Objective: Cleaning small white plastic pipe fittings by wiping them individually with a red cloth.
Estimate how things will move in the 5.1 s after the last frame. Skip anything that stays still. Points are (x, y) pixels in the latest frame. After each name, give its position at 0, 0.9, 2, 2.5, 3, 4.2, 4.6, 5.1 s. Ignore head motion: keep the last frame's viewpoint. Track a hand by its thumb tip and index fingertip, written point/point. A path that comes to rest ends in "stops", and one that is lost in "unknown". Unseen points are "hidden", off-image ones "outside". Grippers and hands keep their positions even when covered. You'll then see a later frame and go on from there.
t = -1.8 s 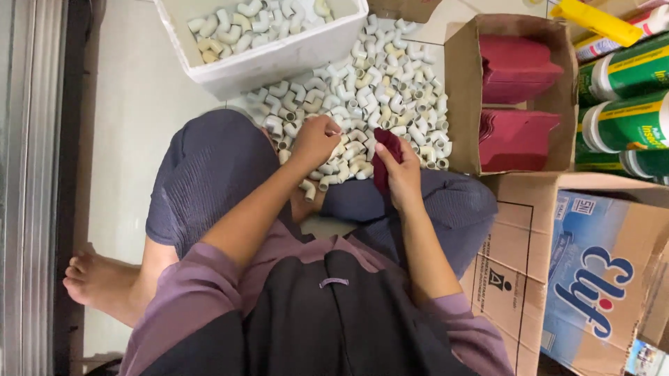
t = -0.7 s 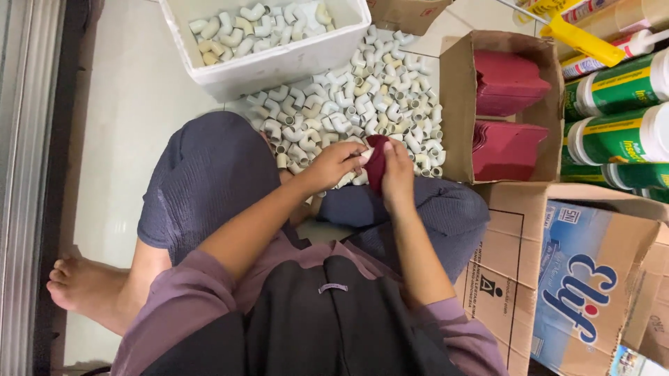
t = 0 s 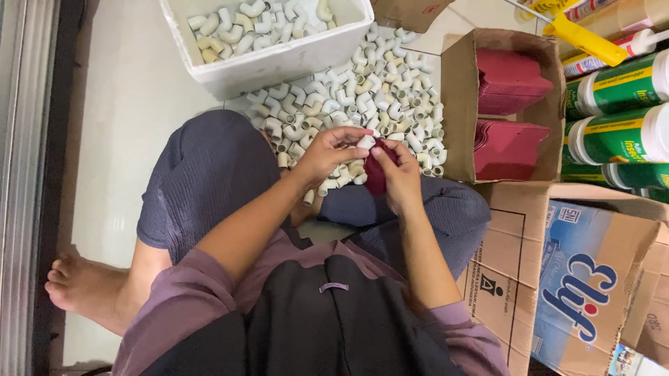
dark red cloth: (377, 167) (381, 158) (403, 164) (407, 164) (402, 165) (315, 186) (326, 159) (391, 134)
white plastic elbow fitting: (366, 143) (371, 157) (304, 42) hidden hidden hidden hidden hidden
left hand: (370, 153)/(369, 128) (366, 156)/(369, 143) (293, 43)/(296, 48) (278, 138)/(277, 138) (330, 131)/(307, 119) (297, 113)/(285, 106) (150, 132)/(155, 150) (141, 143)/(143, 137)
right hand: (375, 149)/(377, 142) (363, 164)/(371, 137) (405, 147)/(401, 144) (412, 149)/(408, 146) (399, 155)/(402, 147) (313, 198)/(308, 170) (321, 167)/(333, 152) (382, 139)/(393, 122)

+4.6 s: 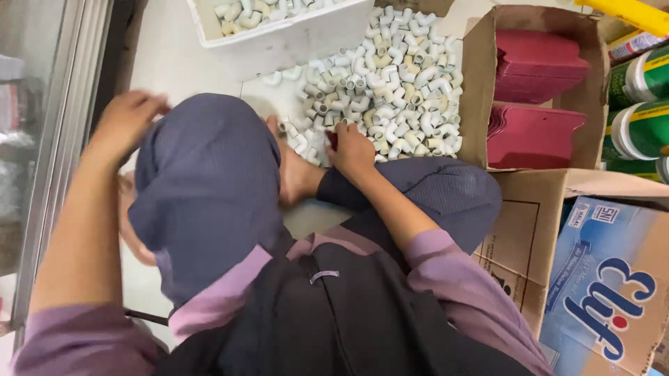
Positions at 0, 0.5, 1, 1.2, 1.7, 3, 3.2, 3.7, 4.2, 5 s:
dark red cloth: (332, 140) (388, 110) (554, 160) (477, 165) hidden (368, 99) (364, 92) (345, 85) (331, 55) (330, 70)
white plastic elbow fitting: hidden hidden hidden hidden hidden hidden (309, 104) (322, 63) (311, 57) (317, 55)
left hand: (164, 97)/(170, 115) (149, 101)/(153, 98) (223, 165)/(189, 150) (341, 201)/(331, 157) (266, 197)/(260, 174) (332, 122)/(330, 104) (318, 109)/(314, 100) (320, 66)/(322, 60) (319, 69)/(316, 59) (315, 59)/(317, 53)
right hand: (328, 148)/(339, 134) (378, 115)/(391, 98) (537, 117)/(573, 120) (449, 143)/(456, 126) (394, 153)/(415, 128) (374, 104)/(373, 75) (365, 100)/(368, 81) (331, 68)/(335, 67) (324, 59)/(322, 50) (331, 52)/(330, 41)

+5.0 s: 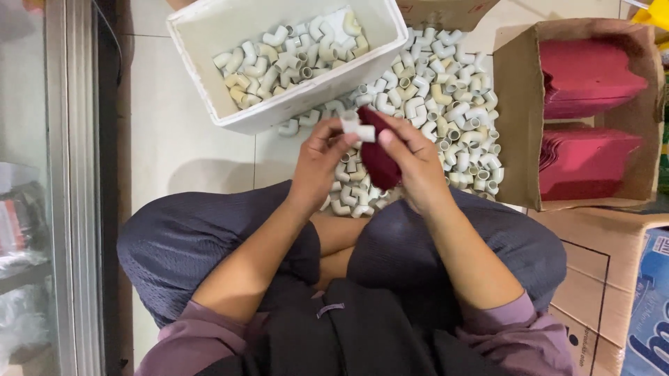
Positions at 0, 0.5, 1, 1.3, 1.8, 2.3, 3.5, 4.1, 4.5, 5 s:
dark red cloth: (379, 151) (362, 150) (366, 139) (393, 147) (391, 153) (393, 163) (419, 124) (407, 136) (406, 151) (405, 119)
white plastic elbow fitting: (356, 127) (346, 128) (365, 143) (376, 152) (371, 148) (367, 133) hidden hidden hidden hidden
white plastic elbow fitting: hidden hidden hidden hidden hidden hidden (382, 141) (402, 136) (391, 136) (378, 132)
left hand: (356, 133)/(354, 123) (351, 127)/(362, 139) (357, 140)/(369, 134) (365, 146)/(377, 139) (364, 150)/(365, 142) (358, 144)/(364, 129) (389, 153)/(373, 142) (395, 149)/(400, 137) (382, 136)/(381, 127) (384, 141)/(374, 122)
right hand: (381, 135)/(374, 115) (358, 154)/(354, 151) (359, 152)/(352, 126) (399, 127)/(388, 114) (358, 163)/(369, 145) (378, 141)/(376, 140) (420, 100)/(418, 96) (417, 113)/(398, 105) (389, 146)/(396, 128) (396, 131)/(386, 113)

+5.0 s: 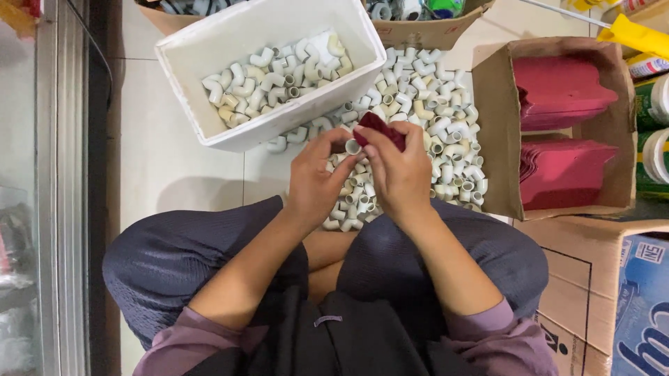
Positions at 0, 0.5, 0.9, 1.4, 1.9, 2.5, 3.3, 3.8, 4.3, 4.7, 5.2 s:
dark red cloth: (379, 133) (385, 162) (373, 156) (380, 167) (385, 166) (396, 162) (391, 133) (445, 113) (356, 129) (366, 138) (380, 159)
white plastic elbow fitting: (354, 146) (360, 140) (344, 126) (373, 155) (355, 136) (349, 129) hidden hidden hidden hidden hidden
white plastic elbow fitting: hidden hidden hidden hidden hidden hidden hidden hidden (342, 147) (335, 123) (355, 142)
left hand: (361, 154)/(351, 136) (360, 147)/(348, 128) (338, 135)/(346, 135) (357, 153)/(363, 151) (357, 146)/(340, 123) (346, 137)/(338, 128) (359, 146)/(347, 138) (355, 147)/(353, 137) (347, 152)/(342, 136) (322, 133)/(330, 125) (349, 152)/(344, 135)
right hand: (371, 145)/(361, 127) (369, 150)/(369, 133) (353, 159)/(356, 149) (384, 145)/(366, 135) (368, 146)/(375, 161) (395, 130)/(386, 134) (382, 138)/(393, 117) (433, 105)/(446, 97) (360, 138)/(348, 124) (362, 150)/(351, 137) (362, 156)/(369, 144)

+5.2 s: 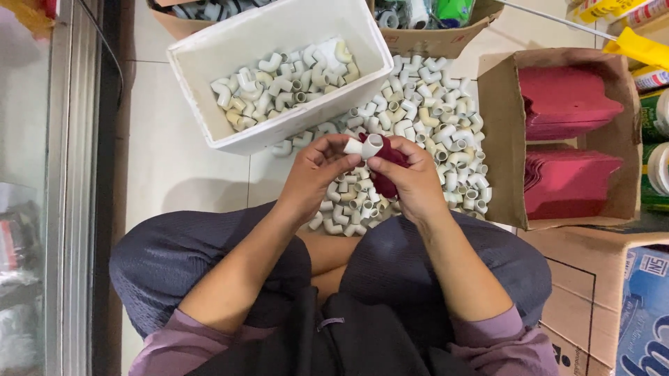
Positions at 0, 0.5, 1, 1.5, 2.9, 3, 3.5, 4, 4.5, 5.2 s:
dark red cloth: (388, 165) (385, 147) (377, 156) (381, 162) (444, 124) (440, 123) (377, 148) (356, 155) (369, 163) (388, 159)
white plastic elbow fitting: (364, 147) (361, 159) (350, 148) (363, 151) hidden hidden hidden hidden hidden hidden
white plastic elbow fitting: hidden hidden hidden hidden hidden hidden (364, 148) (339, 158) (346, 163) (350, 152)
left hand: (357, 157)/(352, 141) (360, 167)/(362, 146) (347, 151)/(354, 141) (364, 164)/(355, 148) (352, 146)/(348, 136) (349, 147)/(345, 130) (368, 158)/(359, 144) (350, 163)/(334, 156) (353, 170)/(346, 150) (345, 157)/(344, 143)
right hand: (370, 162)/(378, 150) (382, 149)/(373, 140) (355, 163)/(368, 145) (373, 156)/(368, 136) (429, 127)/(446, 106) (426, 124)/(441, 104) (372, 136)/(366, 126) (354, 163)/(356, 148) (351, 170)/(354, 155) (372, 173)/(374, 161)

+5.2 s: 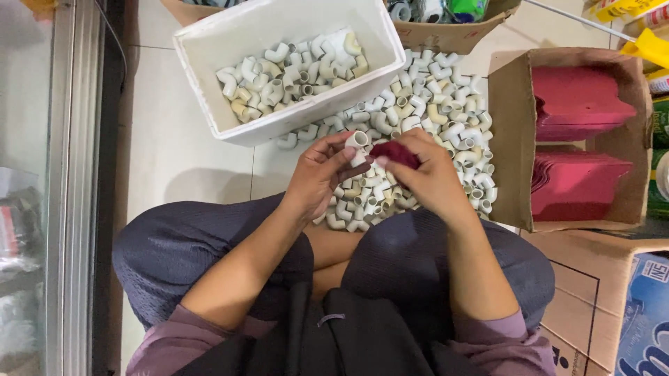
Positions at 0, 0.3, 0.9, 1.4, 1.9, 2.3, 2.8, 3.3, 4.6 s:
dark red cloth: (396, 155) (385, 156) (381, 156) (401, 149) (411, 142) (414, 141) (391, 150) (390, 155) (386, 162)
white plastic elbow fitting: (358, 146) (366, 157) (350, 143) (292, 79) hidden hidden hidden hidden hidden
white plastic elbow fitting: hidden hidden hidden hidden hidden (363, 154) (387, 158) (370, 151) (370, 146)
left hand: (353, 151)/(351, 137) (357, 157)/(361, 149) (357, 156)/(345, 133) (286, 92)/(274, 73) (356, 168)/(357, 157) (364, 164)/(358, 157) (385, 175)/(385, 158) (365, 150)/(368, 140) (373, 154)/(375, 148)
right hand: (379, 168)/(382, 157) (362, 167)/(368, 149) (362, 166)/(371, 152) (413, 127)/(413, 153) (427, 120)/(415, 132) (424, 118)/(411, 117) (396, 126)/(382, 126) (361, 169)/(378, 156) (387, 145)/(375, 143)

